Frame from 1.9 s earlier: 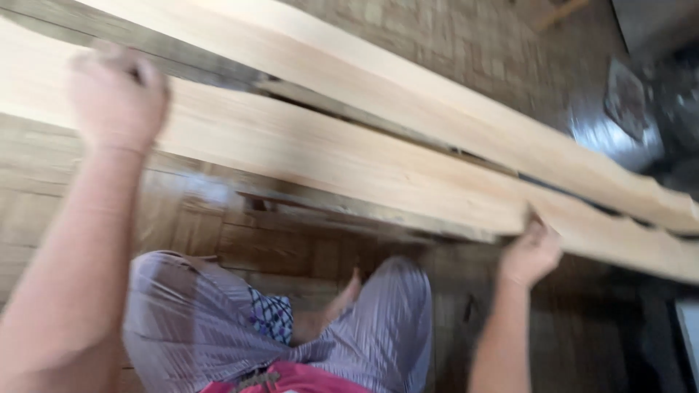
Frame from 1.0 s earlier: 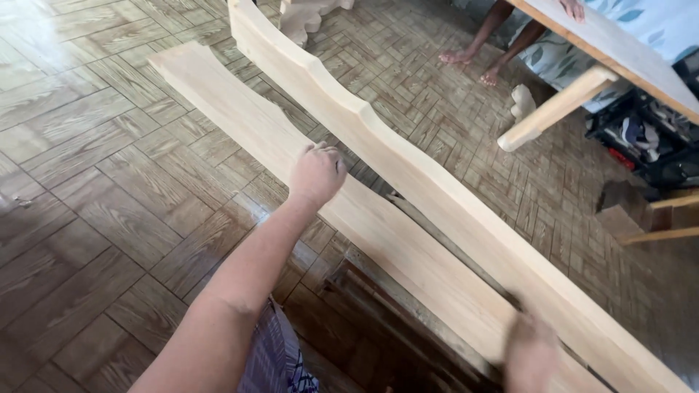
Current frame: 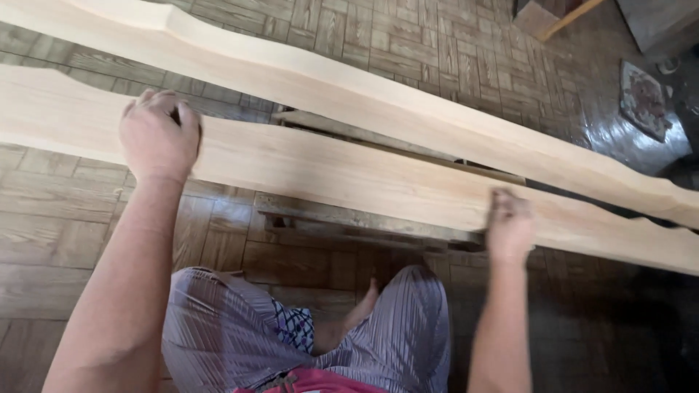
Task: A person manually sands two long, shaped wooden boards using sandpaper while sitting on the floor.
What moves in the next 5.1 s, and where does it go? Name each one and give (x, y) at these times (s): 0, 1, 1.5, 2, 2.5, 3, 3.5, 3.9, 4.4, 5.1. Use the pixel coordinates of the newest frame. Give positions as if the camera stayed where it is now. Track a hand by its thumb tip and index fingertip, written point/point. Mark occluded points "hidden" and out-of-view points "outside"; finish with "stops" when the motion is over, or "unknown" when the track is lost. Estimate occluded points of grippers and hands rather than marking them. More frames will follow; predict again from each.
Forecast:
folded piece of reddish-brown sandpaper: (499, 200) (546, 209) (274, 141) (460, 184) (464, 187) (350, 178) (377, 192) (202, 103) (343, 155) (278, 126)
left hand: (179, 108)/(186, 115) (177, 106)/(189, 117) (175, 107)/(189, 111) (179, 109)/(190, 113) (178, 109)/(188, 108) (253, 123)/(237, 105) (377, 175)/(385, 177) (236, 114)/(232, 97) (338, 172)/(342, 155) (292, 142)/(294, 130)
right hand: (498, 198)/(493, 192) (547, 205)/(541, 199) (271, 153)/(269, 143) (459, 185)/(455, 178) (460, 187)/(463, 180) (339, 181)/(335, 172) (363, 179)/(364, 174) (359, 163)/(371, 146) (365, 158)/(370, 142) (358, 162)/(371, 148)

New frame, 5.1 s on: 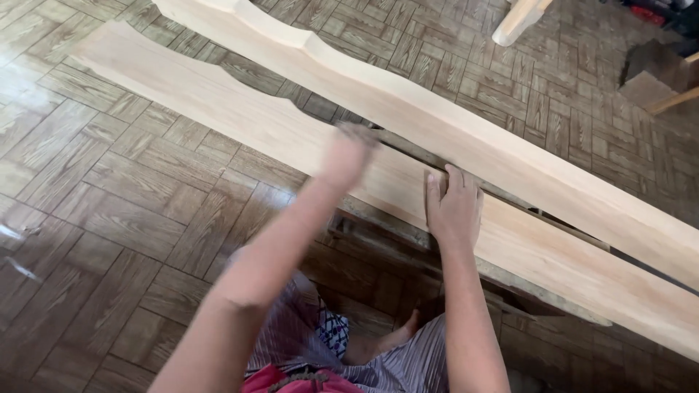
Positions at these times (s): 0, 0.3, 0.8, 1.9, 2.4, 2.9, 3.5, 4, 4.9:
folded piece of reddish-brown sandpaper: (366, 134) (405, 158) (330, 122) (327, 120) (324, 121) (327, 120) (328, 120) (328, 120) (383, 176)
left hand: (374, 150)/(378, 140) (396, 166)/(407, 156) (328, 128)/(332, 118) (334, 123)/(332, 114) (328, 127)/(329, 117) (332, 124)/(329, 112) (330, 125)/(328, 111) (329, 126)/(328, 112) (381, 189)/(383, 171)

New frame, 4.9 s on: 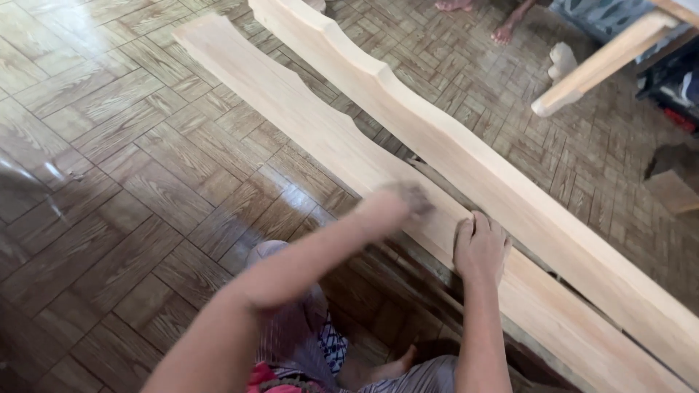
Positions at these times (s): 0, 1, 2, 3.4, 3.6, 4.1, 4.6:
folded piece of reddish-brown sandpaper: (421, 206) (283, 99) (358, 177) (280, 87) (404, 173) (300, 114) (451, 207)
left hand: (415, 218)/(422, 202) (295, 105)/(297, 100) (357, 190)/(368, 172) (286, 86)/(291, 86) (402, 186)/(404, 173) (310, 123)/(316, 115) (445, 212)/(453, 206)
right hand: (466, 222)/(472, 216) (473, 228)/(472, 217) (473, 228)/(473, 218) (473, 224)/(474, 215) (472, 226)/(473, 217) (476, 229)/(474, 217) (493, 225)/(497, 218)

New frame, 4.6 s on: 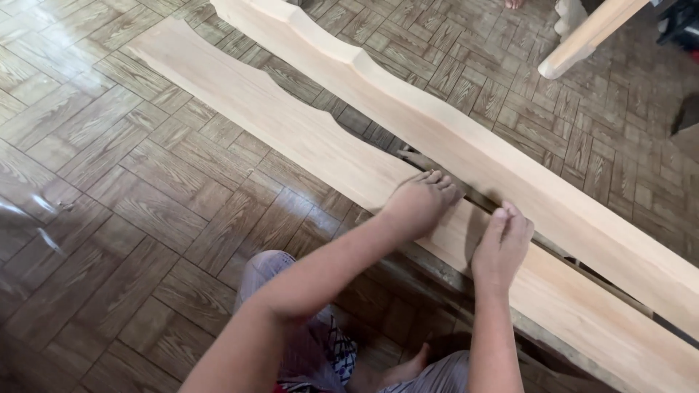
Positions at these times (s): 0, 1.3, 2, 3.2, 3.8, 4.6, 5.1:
folded piece of reddish-brown sandpaper: (450, 194) (283, 80) (313, 111) (525, 277) (402, 158) (334, 108) (447, 212)
left hand: (444, 200)/(452, 193) (282, 80)/(288, 89) (304, 118)/(328, 108) (509, 282)/(526, 273) (394, 162)/(408, 159) (340, 111)/(343, 116) (425, 223)/(456, 213)
right hand: (496, 211)/(501, 202) (469, 206)/(477, 201) (467, 210)/(474, 205) (591, 278)/(584, 271) (588, 277)/(580, 272) (587, 279)/(578, 277) (589, 282)/(574, 280)

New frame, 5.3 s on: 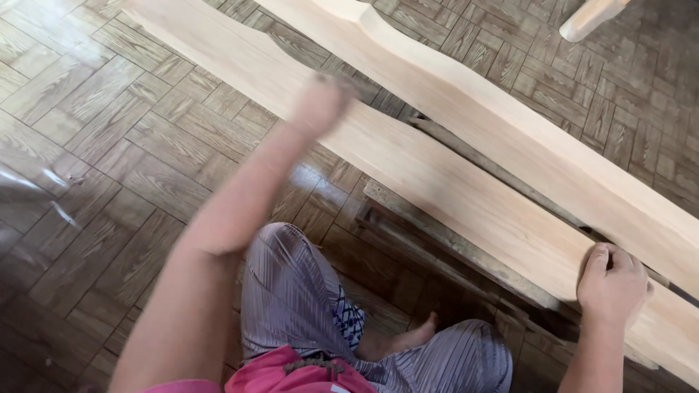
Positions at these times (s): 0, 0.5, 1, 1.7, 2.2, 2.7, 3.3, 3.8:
folded piece of reddish-brown sandpaper: (347, 91) (327, 67) (457, 196) (485, 216) (570, 254) (527, 219) (467, 167) (609, 260)
left hand: (355, 93)/(368, 93) (329, 67)/(340, 83) (448, 210)/(463, 189) (377, 109)/(389, 93) (384, 107)/(376, 112) (379, 106)/(368, 109) (381, 101)/(371, 106) (384, 102)/(372, 111)
right hand: (604, 252)/(595, 250) (602, 250)/(595, 250) (584, 236)/(594, 225) (478, 221)/(481, 203) (557, 246)/(557, 241) (527, 232)/(514, 213) (429, 175)/(461, 151) (619, 270)/(615, 246)

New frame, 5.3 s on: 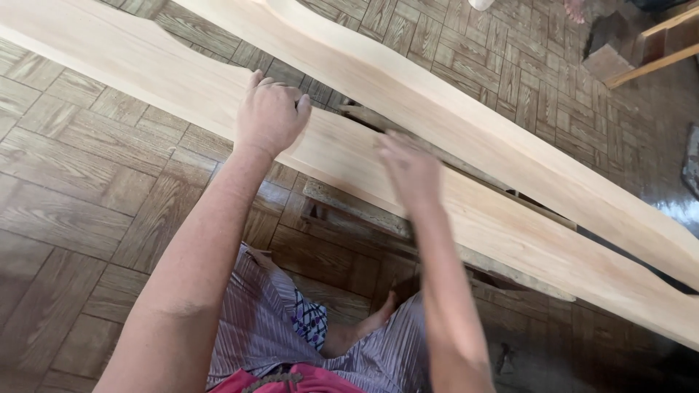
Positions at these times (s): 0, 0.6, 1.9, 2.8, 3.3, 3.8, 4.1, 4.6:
folded piece of reddish-brown sandpaper: (391, 143) (540, 217) (428, 194) (451, 179) (567, 241) (358, 157) (422, 177) (518, 275)
right hand: (380, 149)/(377, 137) (530, 216)/(529, 209) (425, 204)/(417, 190) (442, 188)/(436, 178) (566, 241)/(560, 232) (350, 164)/(347, 156) (416, 186)/(407, 175) (584, 194)/(588, 184)

